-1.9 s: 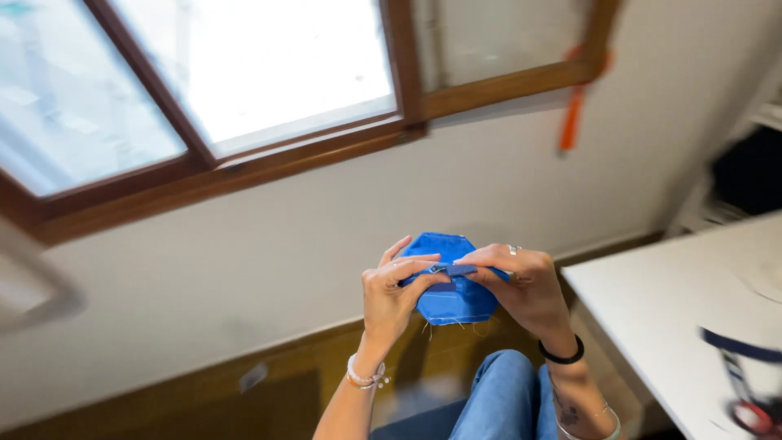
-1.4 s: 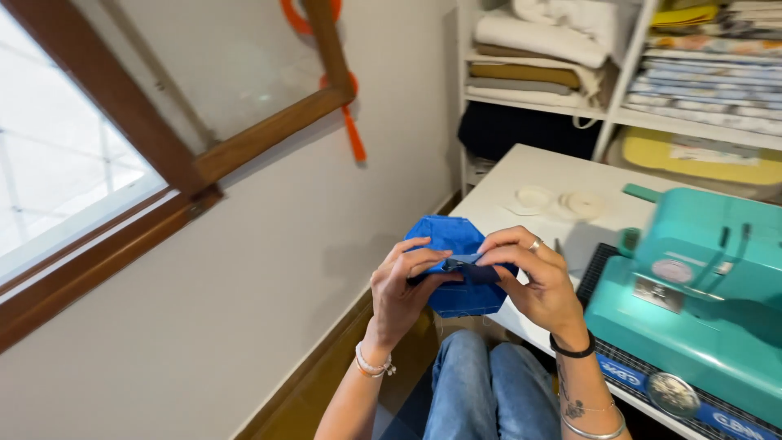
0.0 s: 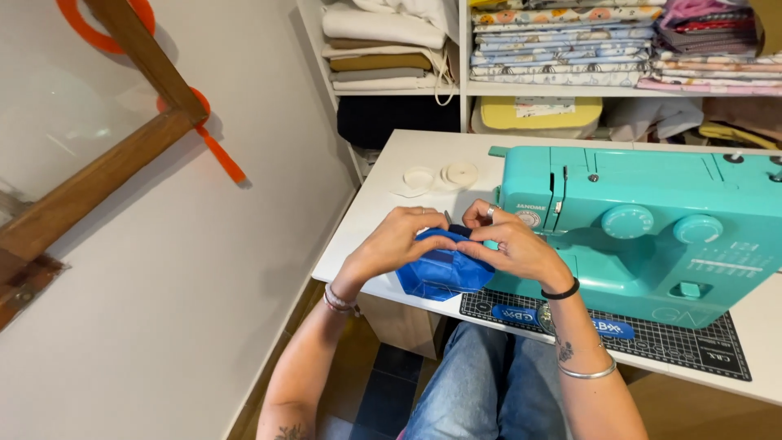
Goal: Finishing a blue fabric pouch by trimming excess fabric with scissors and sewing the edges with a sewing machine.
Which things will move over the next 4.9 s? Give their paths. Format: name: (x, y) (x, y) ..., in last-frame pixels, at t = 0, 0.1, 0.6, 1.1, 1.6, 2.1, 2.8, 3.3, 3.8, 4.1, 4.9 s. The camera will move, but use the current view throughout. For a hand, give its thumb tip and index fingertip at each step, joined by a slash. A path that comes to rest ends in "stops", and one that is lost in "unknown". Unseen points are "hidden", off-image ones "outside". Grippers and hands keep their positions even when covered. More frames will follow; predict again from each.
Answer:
blue fabric pouch: (442, 268) (447, 264) (457, 272) (455, 266) (451, 264) (446, 264) (447, 265) (448, 266) (461, 263) (471, 264) (465, 256)
left hand: (453, 244)/(448, 237) (456, 243)/(452, 237) (458, 252)/(438, 240) (455, 242)/(453, 243) (452, 242)/(453, 240) (452, 242)/(451, 243) (451, 242)/(450, 241) (449, 239)/(453, 225) (485, 229)/(478, 234) (503, 233)/(497, 232) (502, 290)/(518, 249)
right hand: (458, 248)/(480, 256) (461, 249)/(480, 258) (463, 257)/(483, 267) (468, 234)/(472, 239) (465, 236)/(472, 241) (466, 242)/(471, 252) (465, 242)/(463, 242) (472, 244)/(461, 244) (494, 257)/(480, 245) (516, 268)/(506, 250) (512, 265)/(511, 257)

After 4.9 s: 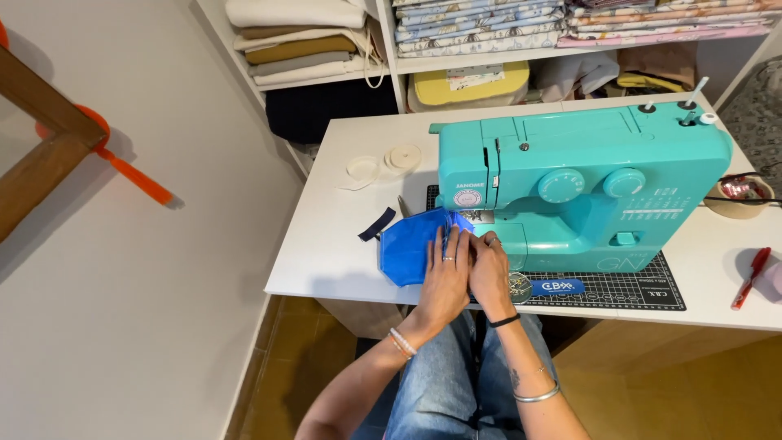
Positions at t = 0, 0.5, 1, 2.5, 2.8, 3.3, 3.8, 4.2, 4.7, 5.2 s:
left hand: (459, 273)/(467, 231) (457, 256)/(470, 232) (462, 254)/(470, 226) (466, 256)/(468, 229) (465, 258)/(468, 233) (460, 257)/(469, 232) (461, 255)/(472, 237) stops
right hand: (465, 246)/(464, 238) (482, 229)/(478, 226) (490, 229)/(478, 225) (479, 248)/(472, 238) (481, 259)/(472, 247) (482, 249)/(475, 244) (475, 230)/(477, 231) (559, 227)/(558, 221) (604, 247)/(615, 232) (607, 245)/(611, 235)

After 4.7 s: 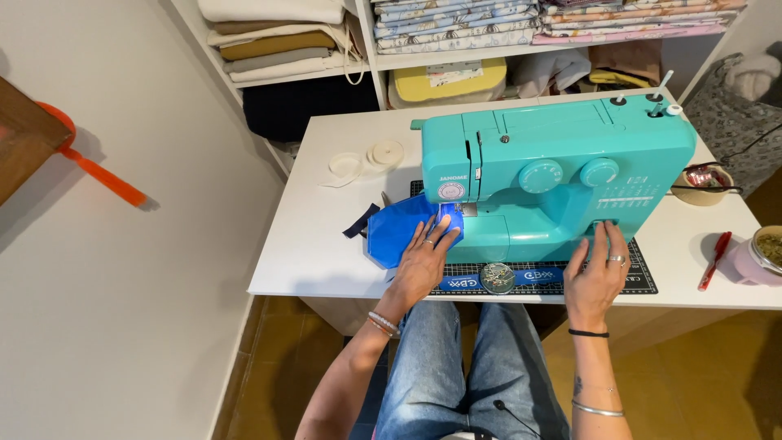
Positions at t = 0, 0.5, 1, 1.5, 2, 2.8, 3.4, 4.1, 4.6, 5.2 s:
blue fabric pouch: (409, 230) (410, 229) (411, 225) (411, 221) (411, 219) (409, 215) (409, 211) stops
left hand: (446, 248)/(461, 230) (447, 245)/(460, 232) (446, 244)/(458, 228) (437, 241)/(456, 222) (440, 238)/(456, 223) (438, 229)/(450, 219) (436, 222)/(454, 209) (435, 221)/(452, 208) (439, 216)/(448, 203) (441, 214)/(448, 200)
right hand: (587, 239)/(596, 224) (588, 237)/(592, 227) (590, 239)/(593, 224) (590, 241)/(594, 224) (590, 241)/(595, 225) (589, 242)/(594, 226) (581, 247)/(595, 227) (589, 243)/(590, 227) (509, 219)/(505, 205) (492, 209)/(492, 202)

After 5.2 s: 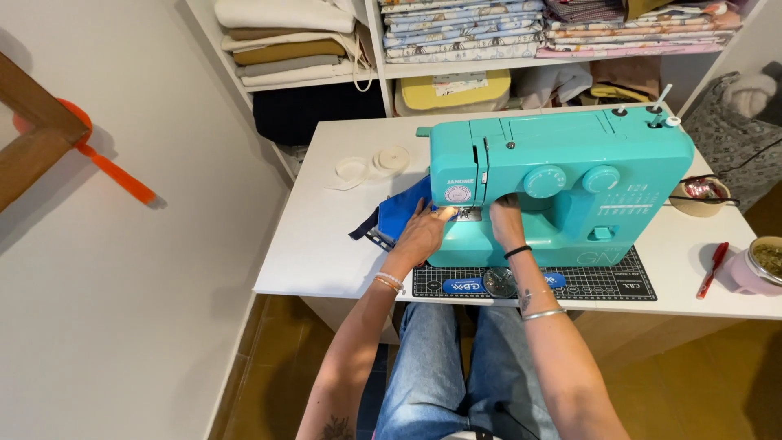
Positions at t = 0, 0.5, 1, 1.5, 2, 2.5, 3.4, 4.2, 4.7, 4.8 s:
blue fabric pouch: (411, 210) (410, 209) (401, 208) (401, 210) (356, 170) (348, 184) (346, 235) (329, 243) (320, 238) (321, 238)
scissors with red and black handles: (391, 202) (391, 202) (391, 202) (391, 202) (391, 202) (398, 228) (405, 222) (399, 221) (398, 290) (395, 275)
left hand: (444, 220)/(451, 206) (445, 217)/(452, 205) (433, 218)/(444, 208) (435, 217)/(443, 210) (376, 183)/(386, 165) (350, 201)/(364, 181) (368, 195)/(367, 193) (359, 219)/(360, 208) stops
right hand: (494, 216)/(494, 210) (552, 202)/(536, 206) (683, 112)/(671, 120) (752, 135)/(749, 115) (415, 268)/(414, 267) (395, 253)/(392, 247) (397, 252)/(404, 242) (397, 234)/(397, 240) (397, 308)/(392, 296) (393, 301)/(387, 277)

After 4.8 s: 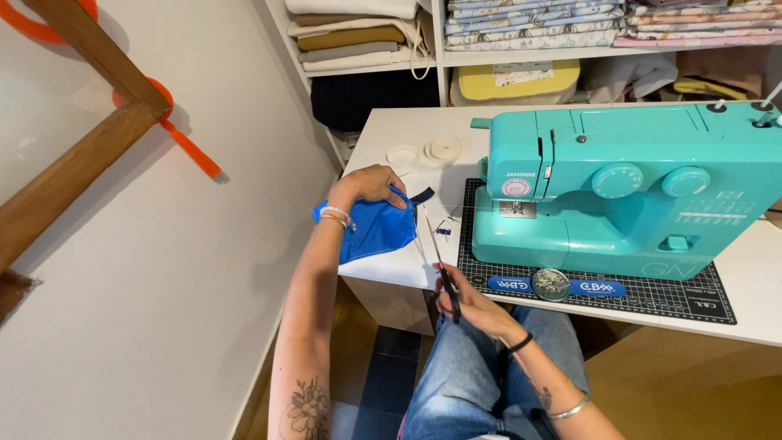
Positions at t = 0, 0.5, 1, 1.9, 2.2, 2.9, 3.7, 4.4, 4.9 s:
blue fabric pouch: (371, 226) (374, 225) (370, 244) (387, 225) (384, 231) (382, 230) (370, 194) (377, 229) (388, 234)
scissors with red and black handles: (442, 269) (442, 235) (432, 199) (423, 238) (428, 226) (440, 223) (429, 239) (446, 239) (433, 228)
left hand: (407, 209)/(407, 198) (398, 197)/(398, 189) (391, 206)/(390, 201) (386, 179)/(387, 180) (386, 187)/(384, 186) (381, 186)/(377, 184) (389, 199)/(399, 194) (368, 210)/(366, 212) (384, 217)/(381, 218)
right hand: (438, 295)/(432, 270) (433, 266)/(439, 231) (413, 228)/(434, 202) (392, 261)/(421, 230) (398, 254)/(425, 221) (414, 255)/(440, 222) (412, 279)/(420, 235) (441, 275)/(438, 237) (422, 264)/(419, 225)

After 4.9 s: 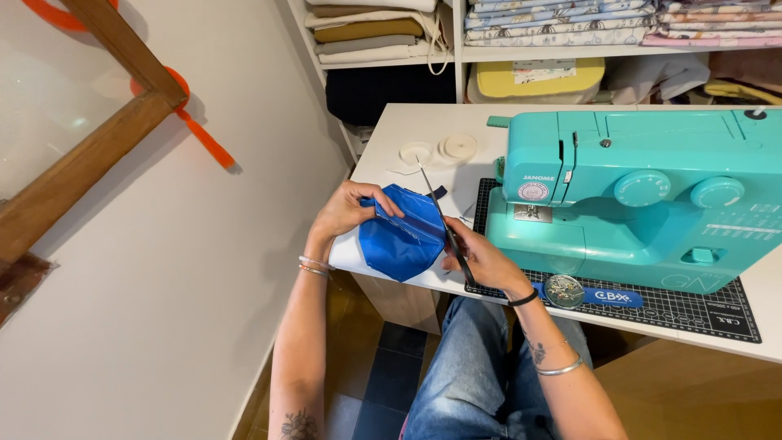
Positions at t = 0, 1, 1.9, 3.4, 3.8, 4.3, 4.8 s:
blue fabric pouch: (401, 232) (366, 148) (403, 154) (388, 252) (379, 243) (381, 240) (386, 240)
scissors with red and black handles: (447, 229) (434, 271) (437, 221) (449, 176) (464, 229) (460, 276) (452, 257)
left hand: (397, 215)/(394, 216) (343, 148)/(337, 148) (381, 149)/(389, 151) (404, 242)/(412, 243) (394, 230)/(400, 227) (397, 227)/(404, 225) (403, 227)/(407, 225)
right hand: (434, 265)/(433, 224) (430, 276)/(414, 278) (450, 231)/(450, 225) (425, 210)/(447, 181) (443, 273)/(464, 233) (444, 318)/(460, 280) (434, 298)/(448, 260)

